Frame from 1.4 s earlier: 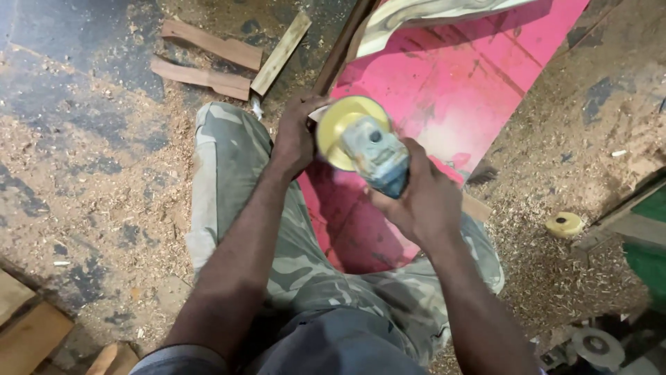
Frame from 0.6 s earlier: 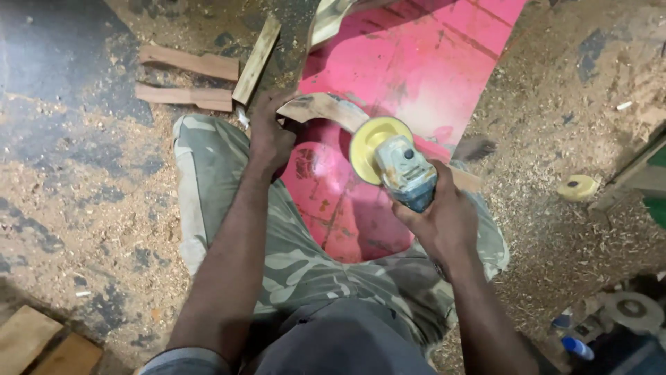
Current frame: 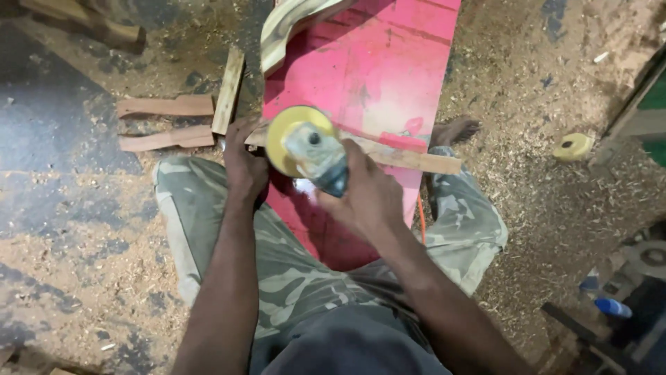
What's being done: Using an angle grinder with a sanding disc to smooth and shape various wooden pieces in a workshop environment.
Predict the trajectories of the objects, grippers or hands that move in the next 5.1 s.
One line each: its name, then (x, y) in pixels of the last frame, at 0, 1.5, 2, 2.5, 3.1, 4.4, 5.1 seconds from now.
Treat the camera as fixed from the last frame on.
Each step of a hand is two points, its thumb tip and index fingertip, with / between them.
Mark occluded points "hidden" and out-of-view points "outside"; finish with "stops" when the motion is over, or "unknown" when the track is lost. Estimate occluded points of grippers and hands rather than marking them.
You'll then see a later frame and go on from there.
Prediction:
angle grinder with yellow sanding disc: (326, 168) (501, 219) (384, 176) (339, 164) (499, 224) (511, 226) (426, 204)
long curved wooden leg: (359, 147) (353, 146) (319, 128) (400, 160) (349, 150) (383, 149) (379, 146)
left hand: (268, 144)/(262, 120) (277, 142)/(264, 122) (267, 148)/(260, 119) (271, 145)/(263, 121) (262, 150)/(256, 120) (327, 172)/(329, 127) (307, 171)/(311, 129)
right hand: (320, 195)/(351, 137) (479, 228)/(522, 210) (374, 199)/(401, 148) (336, 194)/(358, 134) (481, 245)/(522, 218) (488, 247)/(530, 212) (412, 227)/(437, 183)

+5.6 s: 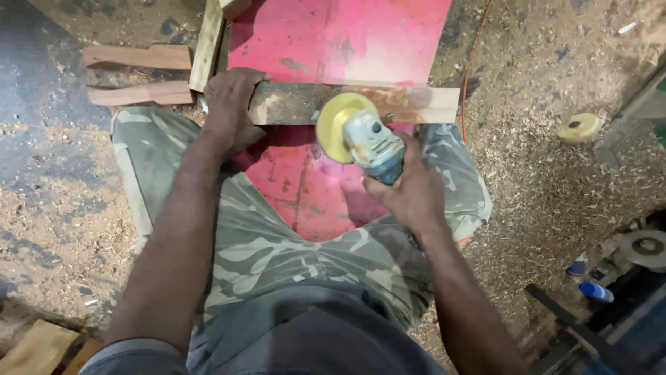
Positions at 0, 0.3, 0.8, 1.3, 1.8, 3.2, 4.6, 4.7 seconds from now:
angle grinder with yellow sanding disc: (381, 156) (408, 161) (400, 159) (383, 147) (447, 139) (488, 149) (405, 148) (386, 148)
long curved wooden leg: (349, 92) (344, 106) (341, 105) (321, 106) (344, 104) (343, 105) (337, 107) (325, 104)
left hand: (266, 131)/(266, 79) (271, 122)/(266, 81) (271, 122)/(265, 80) (266, 125)/(265, 80) (268, 117)/(262, 78) (260, 118)/(259, 82) (264, 129)/(253, 80) (263, 126)/(254, 80)
right hand: (368, 182)/(401, 137) (388, 180)/(426, 139) (384, 184)/(419, 136) (368, 172)/(404, 123) (426, 163)/(469, 128) (466, 170)/(513, 141) (387, 174)/(429, 130) (375, 178)/(419, 129)

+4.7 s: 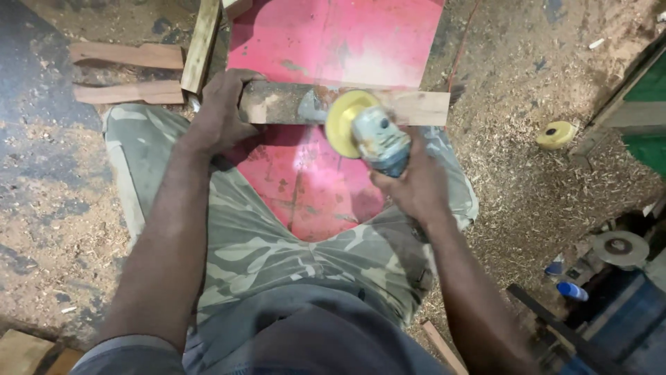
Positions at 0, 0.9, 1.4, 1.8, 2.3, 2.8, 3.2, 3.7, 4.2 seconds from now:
angle grinder with yellow sanding disc: (386, 148) (399, 154) (495, 180) (538, 226) (561, 242) (576, 212) (577, 151) (559, 108) (571, 144)
long curved wooden leg: (327, 104) (338, 110) (325, 102) (329, 76) (283, 84) (295, 81) (310, 127) (326, 141) (324, 125)
left hand: (264, 126)/(257, 79) (264, 129)/(255, 78) (313, 164)/(324, 119) (328, 95)/(324, 70) (311, 101)/(305, 112) (320, 81)/(320, 57) (346, 150)/(357, 102) (360, 157)/(360, 119) (360, 155)/(366, 114)
right hand: (376, 177)/(417, 130) (380, 179)/(417, 134) (472, 184)/(512, 165) (523, 229)/(555, 216) (549, 243)/(584, 233) (560, 212)/(600, 204) (560, 152)/(584, 142) (555, 106)/(568, 86) (563, 147)/(567, 133)

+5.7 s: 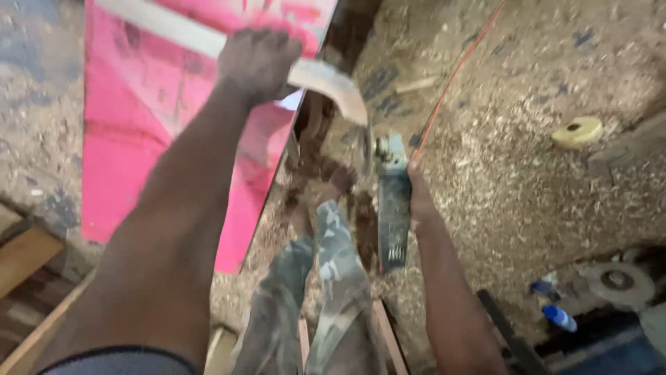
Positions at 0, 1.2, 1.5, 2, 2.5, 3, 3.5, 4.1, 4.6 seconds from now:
angle grinder with yellow sanding disc: (392, 182) (396, 202) (387, 199) (403, 180) (411, 136) (407, 178) (398, 198) (394, 123) (401, 161)
long curved wooden leg: (224, 46) (215, 50) (211, 50) (246, 78) (253, 78) (247, 75) (222, 58) (228, 76) (231, 69)
left hand: (292, 79)/(289, 51) (288, 95)/(284, 65) (265, 45)/(254, 53) (275, 52)/(263, 69) (275, 57)/(265, 77) (277, 57)/(264, 74) (263, 55)/(254, 68) (270, 61)/(257, 77) (270, 57)/(259, 76)
right hand: (414, 165)/(384, 178) (418, 182)/(388, 190) (408, 183)/(379, 192) (423, 160)/(396, 175) (418, 110)/(405, 132) (416, 155)/(400, 176) (408, 182)/(391, 195) (387, 93)/(385, 112) (402, 140)/(394, 157)

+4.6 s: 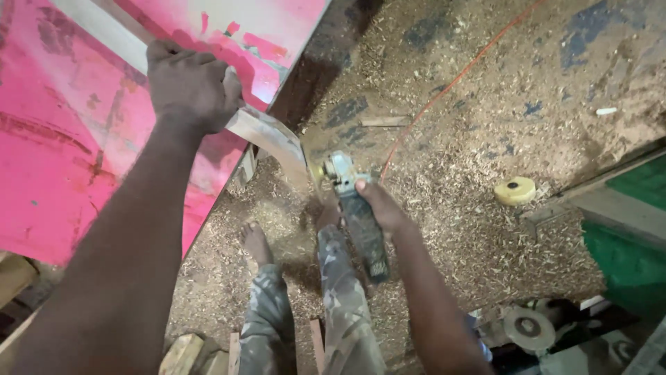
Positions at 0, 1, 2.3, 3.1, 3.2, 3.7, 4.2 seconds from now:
angle grinder with yellow sanding disc: (352, 199) (355, 207) (369, 176) (368, 179) (365, 162) (351, 234) (362, 245)
long curved wooden leg: (182, 78) (183, 74) (189, 88) (213, 105) (212, 108) (217, 105) (196, 111)
left hand: (229, 74)/(214, 90) (224, 70)/(217, 85) (228, 75)/(215, 91) (229, 75)/(219, 84) (225, 74)/(216, 83) (235, 77)/(227, 89) (222, 85)/(201, 79)
right hand: (355, 180)/(345, 192) (364, 190)/(348, 202) (363, 150)/(358, 162) (367, 155)/(358, 165) (361, 138)/(354, 152) (360, 213)/(343, 223) (379, 230)/(358, 236)

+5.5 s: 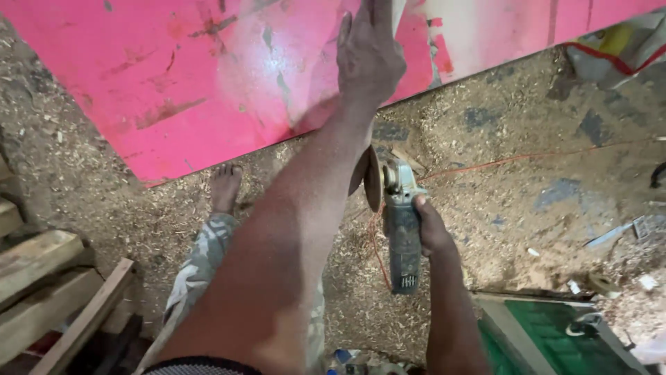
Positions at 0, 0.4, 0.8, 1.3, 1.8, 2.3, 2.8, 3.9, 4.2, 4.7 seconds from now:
angle grinder with yellow sanding disc: (402, 211) (384, 225) (393, 212) (362, 232) (369, 215) (378, 212) (380, 211) (382, 249) (386, 238) (382, 210)
long curved wooden leg: (383, 52) (379, 50) (382, 54) (361, 78) (363, 80) (360, 88) (364, 90) (360, 111) (356, 103) (364, 116)
left hand: (392, 38)/outside (389, 37)/outside (388, 38)/outside (379, 46)/outside (368, 46)/outside (360, 51)/outside (370, 48)/outside (383, 45)/outside (391, 34)/outside (392, 41)/outside
right hand: (420, 196)/(392, 204) (406, 211)/(377, 217) (410, 195)/(385, 202) (384, 223)/(359, 220) (382, 203)/(361, 204) (384, 198)/(370, 198) (391, 195)/(378, 192) (396, 243)/(380, 238) (401, 225)/(384, 217) (394, 197)/(375, 192)

